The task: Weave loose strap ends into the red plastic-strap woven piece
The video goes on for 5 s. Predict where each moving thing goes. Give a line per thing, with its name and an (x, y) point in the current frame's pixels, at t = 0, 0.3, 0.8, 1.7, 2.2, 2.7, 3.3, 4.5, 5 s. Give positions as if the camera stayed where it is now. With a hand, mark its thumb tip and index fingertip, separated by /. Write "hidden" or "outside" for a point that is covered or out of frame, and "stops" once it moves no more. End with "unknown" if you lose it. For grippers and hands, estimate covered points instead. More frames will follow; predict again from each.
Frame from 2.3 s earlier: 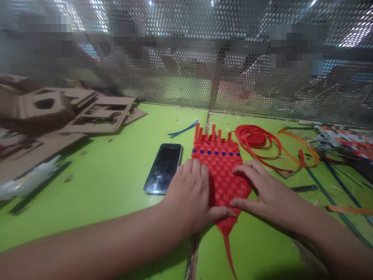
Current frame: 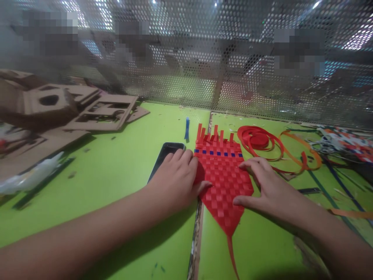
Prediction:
left hand: (212, 181)/(196, 164) (212, 181)/(196, 164) (211, 182)/(195, 169) (222, 197)/(218, 169) (223, 201)/(219, 171) (223, 201)/(219, 171) (214, 180)/(203, 164) (215, 183)/(194, 160) (215, 181)/(197, 161)
right hand: (233, 197)/(238, 169) (231, 196)/(238, 167) (231, 196)/(239, 170) (246, 179)/(247, 183) (243, 180)/(244, 170) (247, 177)/(241, 180) (245, 174)/(242, 173) (244, 174)/(241, 164) (245, 174)/(239, 162)

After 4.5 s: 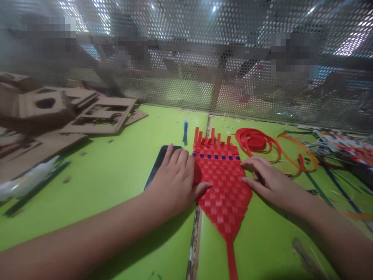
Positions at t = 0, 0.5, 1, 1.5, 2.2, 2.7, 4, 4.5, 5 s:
left hand: (213, 185)/(192, 162) (213, 184)/(196, 163) (214, 184)/(196, 156) (215, 184)/(198, 154) (214, 184)/(198, 154) (213, 185)/(199, 153) (210, 184)/(200, 145) stops
right hand: (243, 177)/(240, 166) (243, 177)/(238, 164) (242, 176)/(237, 158) (241, 175)/(238, 158) (240, 176)/(237, 157) (239, 177)/(224, 151) (238, 177)/(233, 144) (239, 177)/(231, 145) (239, 177)/(228, 147)

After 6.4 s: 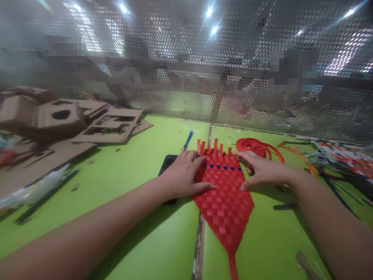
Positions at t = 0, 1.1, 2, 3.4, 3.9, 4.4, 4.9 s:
left hand: (217, 189)/(206, 158) (216, 189)/(207, 158) (217, 191)/(208, 161) (219, 188)/(208, 161) (217, 183)/(220, 170) (236, 185)/(227, 164) (250, 189)/(232, 163)
right hand: (242, 189)/(234, 152) (240, 191)/(225, 157) (240, 190)/(227, 151) (241, 191)/(221, 158) (240, 191)/(219, 157) unknown

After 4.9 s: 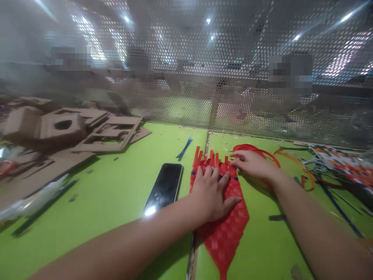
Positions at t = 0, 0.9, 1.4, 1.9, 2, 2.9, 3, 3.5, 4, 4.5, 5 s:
right hand: (231, 163)/(228, 158) (237, 176)/(233, 177) (230, 175)/(230, 174) (229, 173)/(226, 171) (230, 172)/(226, 171) (232, 168)/(228, 169) (230, 167)/(228, 168) (228, 168)/(227, 168) (228, 174)/(229, 174) stops

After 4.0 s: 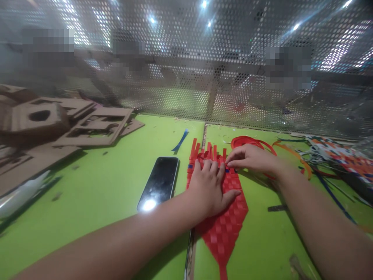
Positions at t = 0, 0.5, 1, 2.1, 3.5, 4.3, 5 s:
right hand: (227, 167)/(227, 167) (227, 168)/(228, 166) (227, 168)/(228, 165) (227, 162)/(229, 164) (237, 161)/(226, 161) (231, 163)/(231, 166) (221, 163)/(237, 169)

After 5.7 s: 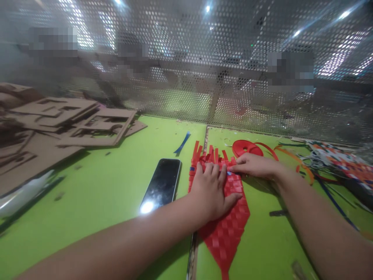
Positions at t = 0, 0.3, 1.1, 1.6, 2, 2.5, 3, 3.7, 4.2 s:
red woven plastic-strap piece: (219, 201) (219, 201) (219, 201) (223, 204) (241, 189) (246, 197) (247, 201) (254, 195) (252, 201)
left hand: (244, 195)/(225, 165) (243, 196)/(225, 165) (247, 190)/(225, 161) (259, 184)/(236, 168) (253, 176)/(268, 159) (255, 152)/(263, 162) (260, 137)/(249, 169) (256, 139)/(259, 146) (278, 163)/(270, 153)
right hand: (226, 172)/(244, 173) (226, 173)/(243, 174) (227, 168)/(242, 178) (226, 162)/(243, 169) (246, 137)/(260, 162) (250, 150)/(258, 171) (248, 155)/(256, 175) (256, 130)/(249, 119) (263, 132)/(256, 133)

